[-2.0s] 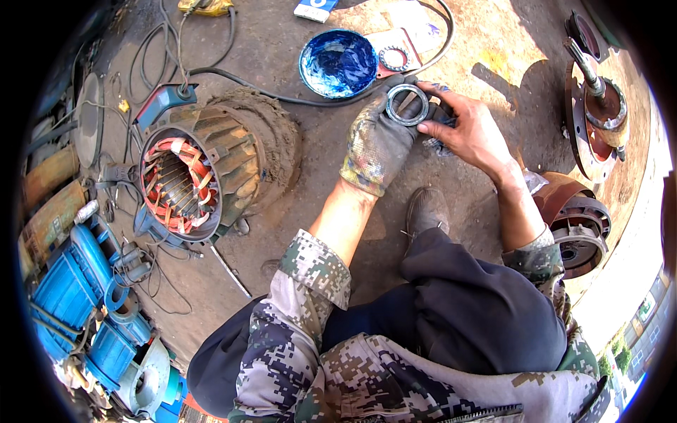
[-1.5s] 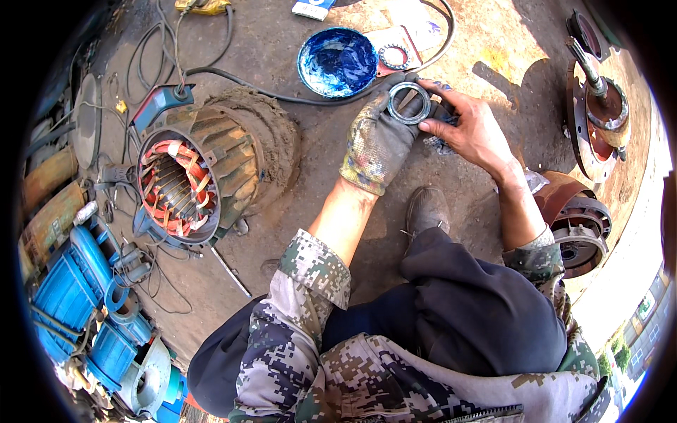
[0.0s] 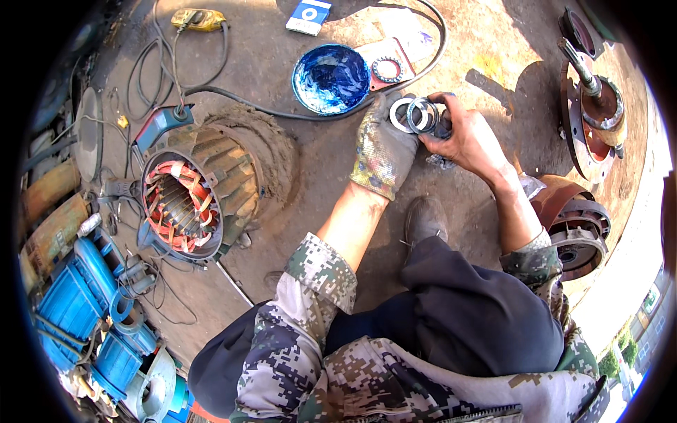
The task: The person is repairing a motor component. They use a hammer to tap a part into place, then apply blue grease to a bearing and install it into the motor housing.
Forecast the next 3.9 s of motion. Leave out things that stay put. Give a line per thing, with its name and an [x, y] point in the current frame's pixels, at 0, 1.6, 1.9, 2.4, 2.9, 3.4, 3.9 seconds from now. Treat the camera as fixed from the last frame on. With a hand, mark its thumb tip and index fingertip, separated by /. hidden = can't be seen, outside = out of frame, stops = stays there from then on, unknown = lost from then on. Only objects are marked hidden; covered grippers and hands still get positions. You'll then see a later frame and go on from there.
steel bearing ring: [405, 115] [284, 24] [294, 16] stops
steel bearing ring: [421, 115] [404, 158] [394, 157] [443, 108] [405, 107] [403, 111] [382, 106]
dirty gray glove used as a rag: [440, 140] [428, 186] [420, 186] [468, 151] [449, 106] [440, 110] [406, 116]
left hand: [418, 118]/[416, 97] outside/[275, 4] outside [414, 13]/[413, 6] [391, 95]/[395, 92] [396, 101]/[400, 97] [362, 92]/[373, 91]
right hand: [425, 136]/[431, 103] [412, 168]/[421, 164] [403, 167]/[412, 162] [455, 117]/[461, 117] [475, 89]/[455, 67] [440, 117]/[435, 91] [425, 133]/[429, 106]

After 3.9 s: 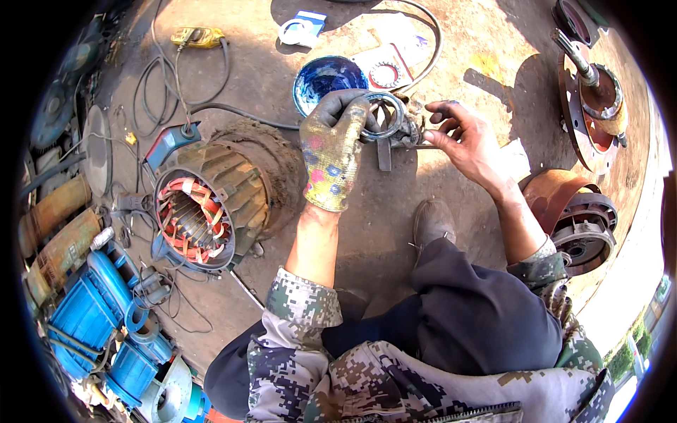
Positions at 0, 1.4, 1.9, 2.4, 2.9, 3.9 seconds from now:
steel bearing ring: [381, 114] [407, 141] [410, 140] [413, 138] [415, 144] [428, 112]
dirty gray glove used as a rag: [404, 123] [423, 151] [429, 155] [432, 142] [429, 149] [423, 122]
left hand: [361, 101]/[371, 100] [395, 110]/[407, 111] [418, 137]/[419, 120] [385, 106]/[403, 109] [403, 94]/[413, 105] [411, 129]/[411, 125]
right hand: [426, 137]/[429, 110] [420, 141]/[428, 131] [422, 138]/[430, 129] [435, 128]/[446, 122] [428, 131]/[434, 122] [443, 118]/[449, 108]

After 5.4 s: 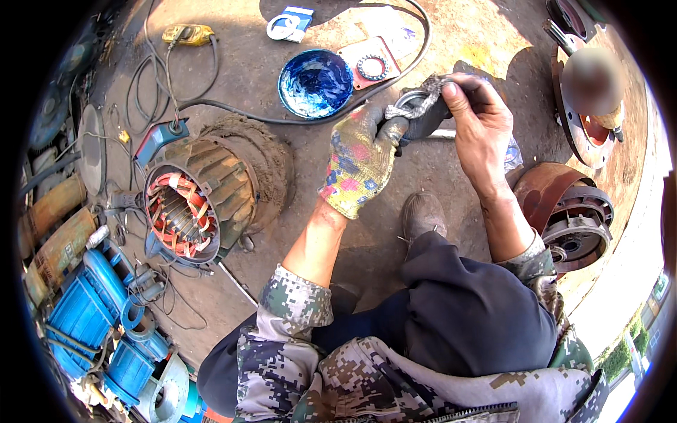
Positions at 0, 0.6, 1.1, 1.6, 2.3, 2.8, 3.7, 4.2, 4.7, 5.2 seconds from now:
steel bearing ring: [415, 104] [406, 98] [370, 90] [409, 104] [433, 98] [417, 98] [412, 118] [355, 154] [332, 232] [326, 237]
dirty gray glove used as a rag: [420, 112] [405, 110] [374, 113] [410, 120] [424, 128] [417, 131] [387, 136] stops
left hand: [400, 120]/[394, 118] [394, 107]/[399, 102] [354, 96]/[366, 93] [391, 111]/[395, 118] [407, 125]/[403, 130] [410, 122]/[413, 133] [381, 148]/[368, 134] [336, 180]/[344, 156] [319, 253]/[331, 245] [319, 254]/[321, 252]
right hand: [438, 87]/[437, 87] [426, 88]/[425, 90] [402, 134]/[402, 120] [439, 84]/[422, 71] [458, 86]/[450, 66] [440, 91]/[436, 75] [437, 98]/[420, 84] [370, 121]/[354, 103] [353, 151]/[336, 108] [382, 80]/[367, 45]

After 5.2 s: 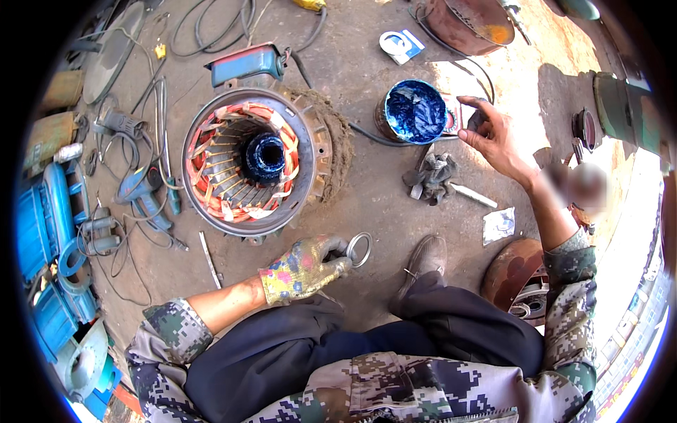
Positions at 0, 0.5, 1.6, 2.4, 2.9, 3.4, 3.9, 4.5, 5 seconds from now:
steel bearing ring: [359, 250] [353, 252] [355, 249] [354, 252] [355, 252] [356, 251] [366, 244] [399, 248] [396, 251]
thin gray metal washer: hidden hidden hidden hidden hidden [508, 44] [496, 57] [247, 131] hidden
left hand: [349, 265]/[347, 263] [341, 262]/[343, 259] [345, 262]/[346, 260] [343, 268]/[344, 263] [346, 266]/[346, 263] [347, 265]/[347, 260] [360, 256]/[357, 250] [389, 266]/[391, 246] [386, 270]/[387, 252]
right hand: [464, 137]/[463, 103] [495, 78]/[502, 61] [473, 57]/[470, 42] [476, 54]/[474, 44] [476, 56]/[475, 43] [516, 58]/[529, 33] [515, 94]/[536, 98] [272, 144]/[250, 147] [268, 152]/[258, 151]

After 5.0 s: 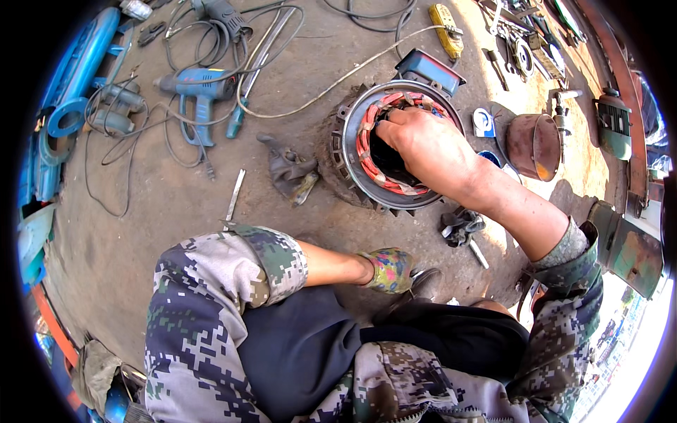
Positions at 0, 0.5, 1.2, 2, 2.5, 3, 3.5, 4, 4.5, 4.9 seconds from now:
steel bearing ring: [416, 273] [413, 274] [411, 273] [407, 271] [409, 272] [409, 270] [425, 234] [420, 236] [439, 221] [456, 211]
left hand: [404, 285]/[404, 271] [401, 286]/[402, 273] [399, 285]/[402, 266] [395, 281]/[397, 269] [393, 283]/[398, 269] [399, 280]/[398, 269] [419, 241]/[415, 241] [415, 246]/[413, 240] [435, 205]/[442, 212] [449, 201]/[458, 195]
right hand: [403, 146]/[391, 139] [405, 157]/[398, 157] [408, 158]/[394, 155] [407, 158]/[402, 160] [416, 150]/[402, 146] [487, 150]/[474, 132] [503, 211]/[502, 185] [487, 194]/[481, 160] [484, 205]/[484, 177] [484, 244]/[483, 213]

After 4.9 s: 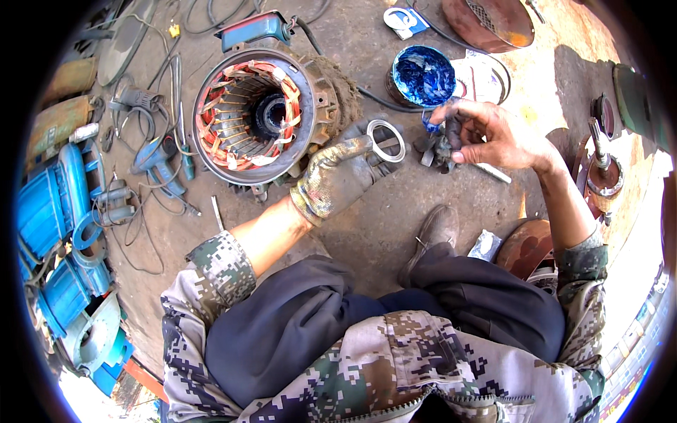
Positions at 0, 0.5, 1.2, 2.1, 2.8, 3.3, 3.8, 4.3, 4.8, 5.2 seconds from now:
steel bearing ring: [386, 141] [387, 134] [401, 134] [401, 137] [402, 137] [405, 137] [408, 142] [406, 140] [414, 146] [416, 145]
left hand: [362, 136]/[386, 120] [353, 120]/[391, 119] [373, 132]/[397, 130] [374, 134]/[391, 135] [373, 133]/[391, 136] [380, 133]/[394, 138] [382, 138]/[394, 145] [380, 135]/[396, 141] [388, 140]/[401, 146] [389, 139]/[403, 148]
right hand: [457, 162]/[434, 125] [448, 181]/[415, 149] [458, 160]/[430, 132] [462, 142]/[429, 132] [466, 135]/[433, 123] [463, 128]/[433, 114] [455, 119]/[433, 113] [463, 126]/[423, 120] [453, 130]/[415, 125] [463, 119]/[428, 115]

